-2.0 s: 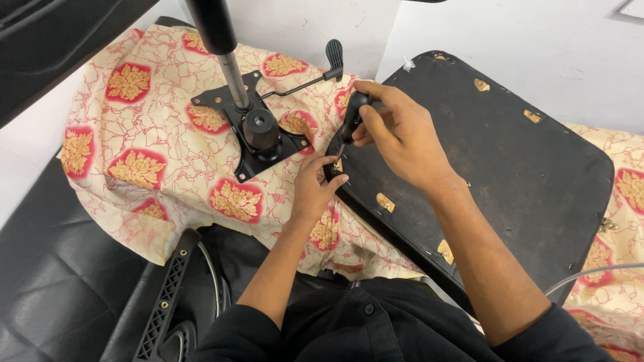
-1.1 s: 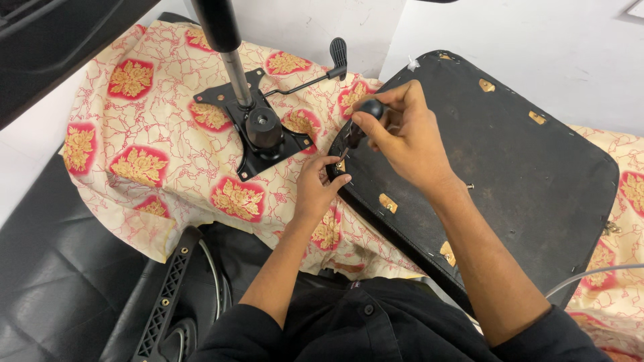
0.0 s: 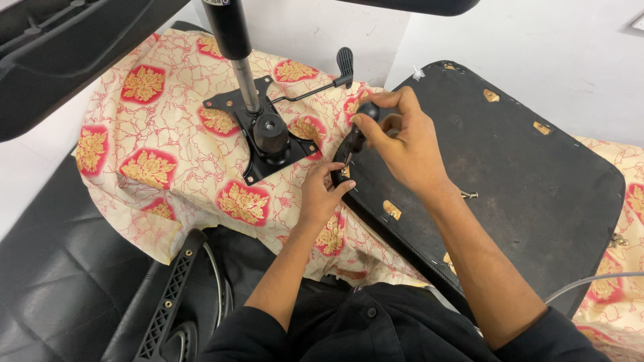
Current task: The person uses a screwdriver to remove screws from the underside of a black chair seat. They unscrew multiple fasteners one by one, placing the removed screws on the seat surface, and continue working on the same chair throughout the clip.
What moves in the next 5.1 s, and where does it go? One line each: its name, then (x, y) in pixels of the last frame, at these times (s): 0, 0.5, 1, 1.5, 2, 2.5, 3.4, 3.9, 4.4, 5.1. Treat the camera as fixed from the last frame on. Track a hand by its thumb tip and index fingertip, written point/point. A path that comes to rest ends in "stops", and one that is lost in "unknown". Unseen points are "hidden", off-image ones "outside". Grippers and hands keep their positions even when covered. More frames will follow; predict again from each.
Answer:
right hand: (362, 119)/(376, 108) (367, 121)/(372, 104) (364, 123)/(366, 108) (367, 118)/(363, 98) (366, 119)/(360, 98) (369, 117)/(367, 94) (359, 121)/(375, 109) (358, 124)/(371, 115) (360, 127)/(374, 116) (374, 118)/(388, 107)

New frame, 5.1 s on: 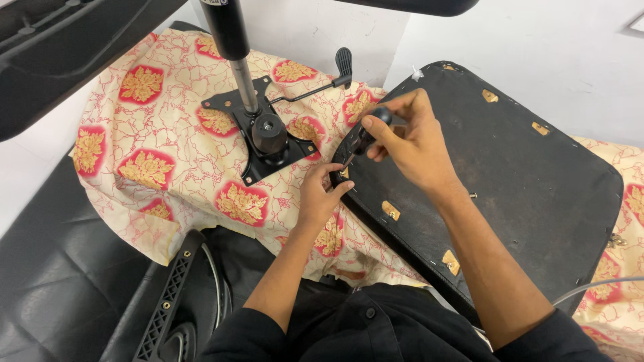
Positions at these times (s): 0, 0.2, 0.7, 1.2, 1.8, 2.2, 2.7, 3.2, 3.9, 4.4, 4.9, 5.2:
right hand: (373, 117)/(387, 106) (369, 124)/(362, 105) (369, 122)/(365, 101) (376, 117)/(375, 94) (361, 123)/(354, 104) (358, 128)/(379, 107) (362, 125)/(383, 114) (358, 127)/(382, 117) (358, 129)/(374, 105) (366, 123)/(388, 108) (360, 123)/(387, 114) (370, 122)/(368, 99)

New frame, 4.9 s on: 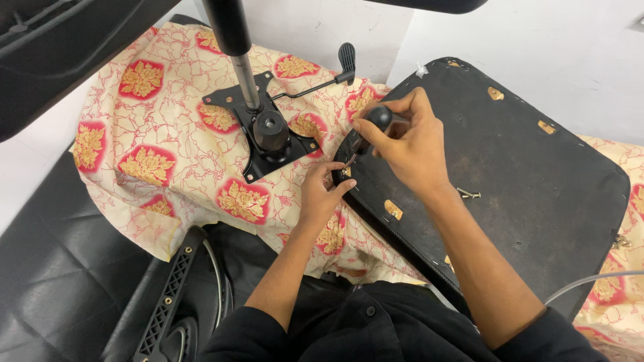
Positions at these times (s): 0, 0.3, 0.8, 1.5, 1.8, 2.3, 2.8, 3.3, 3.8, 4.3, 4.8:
right hand: (361, 121)/(388, 111) (371, 120)/(369, 96) (367, 123)/(363, 100) (363, 124)/(378, 108) (372, 127)/(377, 96) (371, 121)/(387, 103) (367, 123)/(392, 108) (369, 123)/(383, 102) (368, 124)/(373, 104) (366, 132)/(358, 100) (359, 131)/(362, 108)

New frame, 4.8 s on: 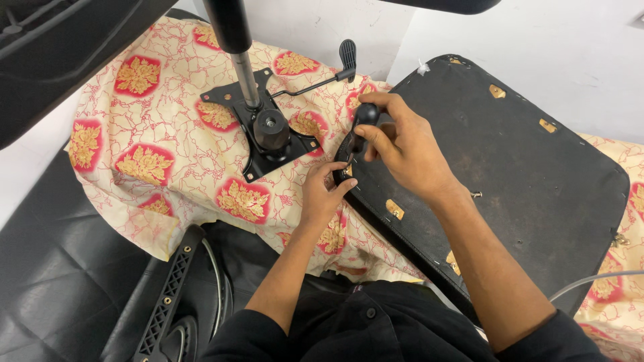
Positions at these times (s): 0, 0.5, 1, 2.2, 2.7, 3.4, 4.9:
black-handled screwdriver: (360, 129) (360, 127) (363, 119) (360, 114) (351, 160) (466, 180) (452, 207)
left hand: (355, 182)/(345, 165) (354, 180)/(345, 164) (363, 148)/(349, 125) (375, 135)/(364, 135) (365, 187)/(365, 178) (387, 195)/(395, 175) (466, 219)/(458, 199)
right hand: (360, 129)/(364, 106) (348, 127)/(373, 109) (355, 112)/(379, 100) (355, 118)/(366, 102) (344, 158)/(361, 144) (487, 176)/(499, 142) (467, 222)/(467, 189)

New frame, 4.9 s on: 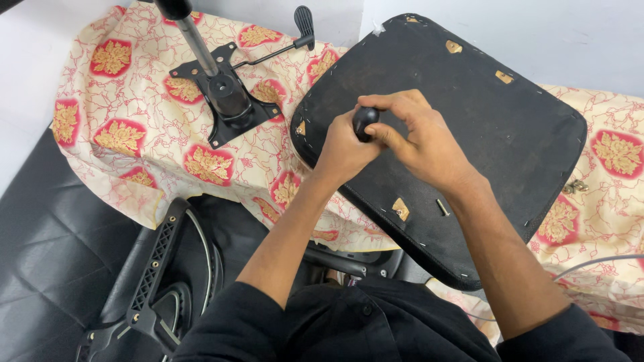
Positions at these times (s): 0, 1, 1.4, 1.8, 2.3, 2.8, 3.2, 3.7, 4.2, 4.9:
black-handled screwdriver: (365, 125) (350, 120) (380, 122) (472, 165) (454, 178) (459, 185) (462, 184) (461, 190) (460, 184) (469, 176)
left hand: (388, 139)/(381, 124) (370, 129)/(367, 127) (394, 140)/(392, 125) (415, 211)/(421, 185) (414, 208)/(416, 198) (410, 206)/(412, 200) (410, 206)/(411, 200) (409, 208)/(411, 201) (468, 208)/(465, 184) (478, 196)/(477, 175)
right hand: (368, 130)/(364, 98) (357, 128)/(351, 99) (391, 128)/(391, 96) (490, 160)/(504, 132) (459, 172)/(482, 151) (459, 174)/(489, 159) (461, 171)/(490, 164) (456, 193)/(476, 161) (471, 199)/(472, 165) (465, 193)/(482, 153)

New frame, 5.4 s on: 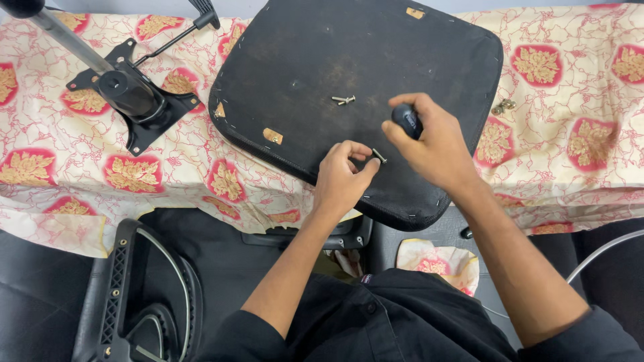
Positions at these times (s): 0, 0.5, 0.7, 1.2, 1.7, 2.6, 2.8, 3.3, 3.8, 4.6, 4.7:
black-handled screwdriver: (406, 121) (389, 153) (387, 150) (386, 145) (413, 138) (479, 74) (482, 80) (484, 131) (477, 133) (456, 101) (455, 101)
black chair seat: (358, 98) (357, 98) (360, 97) (350, 112) (347, 119) (352, 122) (349, 123) (350, 116) (351, 114) (343, 118) (343, 117)
silver bolt: (379, 156) (374, 152) (374, 149) (372, 142) (400, 136) hidden hidden hidden hidden hidden hidden
left hand: (376, 162)/(367, 157) (376, 191)/(363, 216) (384, 192)/(377, 198) (334, 212)/(329, 215) (283, 179)/(287, 207) (283, 159)/(251, 184) (271, 150)/(247, 176) (270, 101)/(230, 118) (295, 96)/(248, 84) (327, 111)/(327, 105) (327, 114)/(327, 108)
right hand: (390, 123)/(400, 101) (378, 161)/(389, 150) (380, 157)/(389, 148) (378, 150)/(389, 142) (404, 145)/(410, 133) (464, 81)/(475, 94) (466, 90)/(476, 107) (474, 140)/(487, 158) (469, 145)/(480, 161) (439, 106)/(454, 112) (439, 104)/(453, 110)

